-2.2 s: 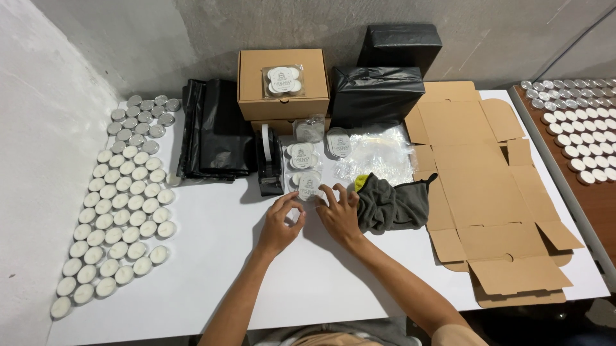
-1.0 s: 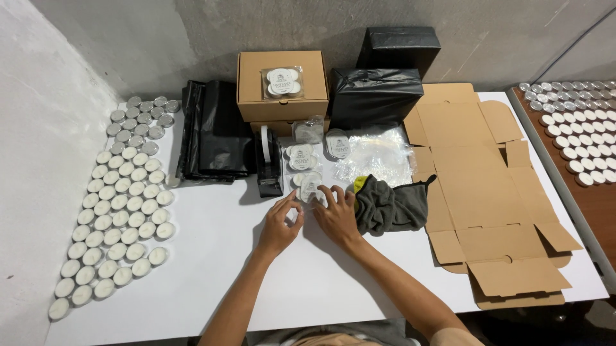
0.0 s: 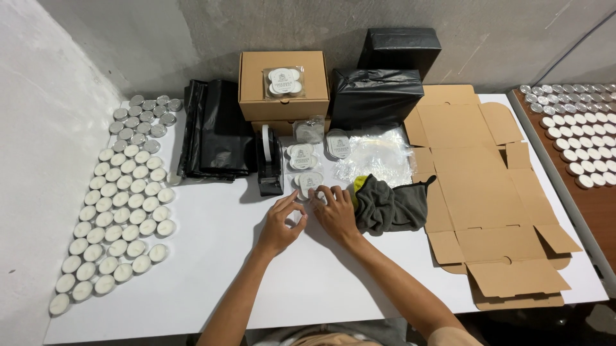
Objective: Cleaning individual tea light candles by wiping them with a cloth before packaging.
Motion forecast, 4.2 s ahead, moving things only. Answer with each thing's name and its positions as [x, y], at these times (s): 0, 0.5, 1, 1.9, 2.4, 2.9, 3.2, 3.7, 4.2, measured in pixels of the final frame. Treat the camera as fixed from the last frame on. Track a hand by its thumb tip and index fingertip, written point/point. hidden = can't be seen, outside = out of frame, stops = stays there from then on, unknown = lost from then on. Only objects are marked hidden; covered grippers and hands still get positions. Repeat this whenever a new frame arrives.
clear bag of four tea lights with label: [309, 185] [310, 187] [309, 188] [315, 218] stops
left hand: [306, 216]/[303, 216] [297, 222]/[300, 212] [300, 213]/[299, 211] [299, 193]/[298, 193] [301, 200]/[300, 200] [261, 190]/[243, 191] [267, 193]/[254, 179] [267, 190]/[256, 176] [265, 192]/[265, 177]
right hand: [315, 202]/[316, 203] [333, 213]/[323, 213] [331, 213]/[325, 199] [332, 200]/[330, 198] [333, 197]/[332, 194] [316, 189]/[317, 183] [269, 173]/[277, 175] [269, 172]/[274, 177] [267, 187]/[272, 193]

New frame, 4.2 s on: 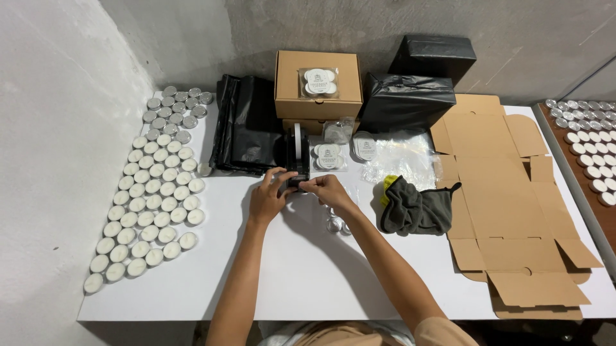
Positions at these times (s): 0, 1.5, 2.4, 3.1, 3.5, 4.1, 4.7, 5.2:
clear bag of four tea lights with label: [339, 221] [339, 221] [340, 216] [343, 213] [346, 208] [346, 205] stops
left hand: [293, 188]/[295, 173] [289, 185]/[299, 180] [312, 198]/[306, 203] [329, 194]/[322, 189] [333, 187]/[334, 185] [331, 185]/[332, 188] [333, 192]/[337, 191] [334, 195]/[335, 196]
right hand: [298, 183]/[301, 189] [291, 189]/[296, 192] [356, 193]/[359, 180] [363, 189]/[371, 177] [369, 186]/[380, 174] [360, 201]/[375, 182] [360, 211]/[364, 187] [354, 221]/[361, 189]

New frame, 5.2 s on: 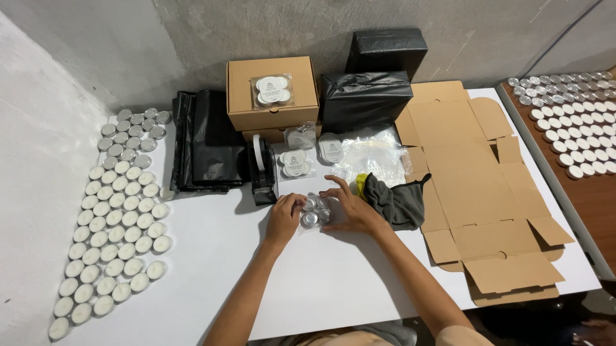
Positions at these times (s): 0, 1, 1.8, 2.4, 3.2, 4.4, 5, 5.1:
left hand: [302, 203]/[303, 205] [317, 225]/[314, 207] [317, 223]/[313, 208] [317, 223]/[313, 211] [316, 223]/[319, 206] [317, 222]/[312, 210] [319, 221]/[313, 214] [312, 210]/[313, 207]
right hand: [322, 230]/[325, 196] [324, 215]/[328, 195] [327, 207]/[328, 191] [320, 206]/[329, 194] [321, 206]/[328, 197] [327, 222]/[324, 215] [331, 203]/[324, 185] [331, 209]/[323, 192]

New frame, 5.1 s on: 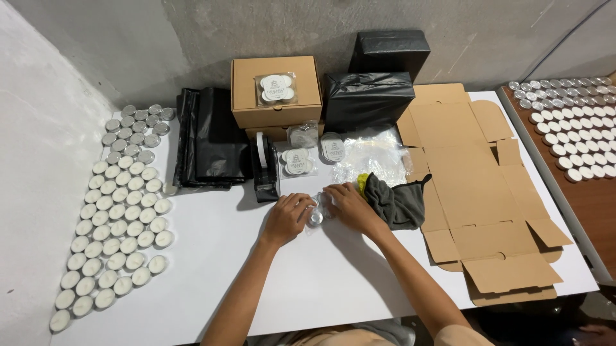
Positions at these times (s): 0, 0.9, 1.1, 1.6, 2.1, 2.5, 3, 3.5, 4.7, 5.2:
clear bag of four tea lights with label: [319, 209] [320, 196] [318, 204] [317, 206] [317, 198] [298, 160] stops
white tea light candle: [163, 205] [163, 205] [163, 205] [163, 205] [163, 205] [163, 205] [163, 205] [163, 205] [163, 205] [195, 214]
left hand: [313, 208]/[314, 205] [311, 211]/[312, 203] [316, 223]/[313, 212] [315, 220]/[310, 202] [252, 199]/[255, 209] [235, 193]/[243, 203] [241, 190]/[248, 200] [247, 193]/[253, 204] [202, 190]/[190, 186] [173, 214]/[171, 199]
right hand: [332, 207]/[324, 190] [334, 205]/[330, 198] [325, 224]/[330, 210] [323, 222]/[320, 202] [325, 214]/[320, 185] [305, 176]/[298, 160] [301, 173]/[299, 154] [345, 198]/[360, 172] [369, 209]/[375, 190] [369, 207]/[375, 189]

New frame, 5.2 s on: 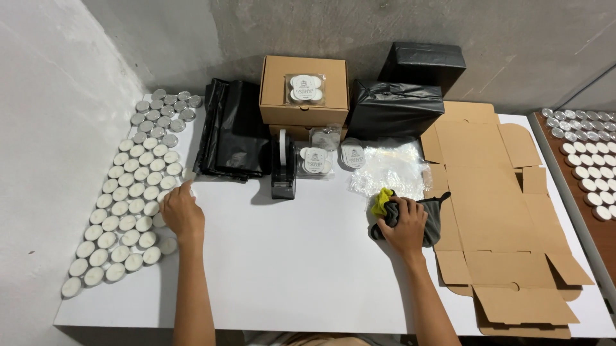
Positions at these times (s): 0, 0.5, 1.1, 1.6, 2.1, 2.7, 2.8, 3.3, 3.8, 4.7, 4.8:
white tea light candle: [211, 203] [249, 218] [368, 198] [361, 197] stops
left hand: [190, 199]/[189, 185] [255, 225]/[252, 205] [368, 205]/[369, 189] [361, 204]/[364, 188] [360, 203]/[366, 187] [365, 203]/[364, 189] [366, 203]/[364, 189] [366, 205]/[364, 191] [363, 202]/[363, 187] [354, 198]/[359, 185] [356, 200]/[361, 185]
right hand: [382, 218]/[392, 201] [391, 215]/[396, 206] [376, 201]/[378, 193] [371, 204]/[367, 198] [374, 199]/[369, 192] [375, 207]/[372, 198] [375, 203]/[371, 193] [375, 201]/[367, 192] [367, 209]/[367, 198] [364, 207]/[364, 200] [365, 204]/[367, 197]

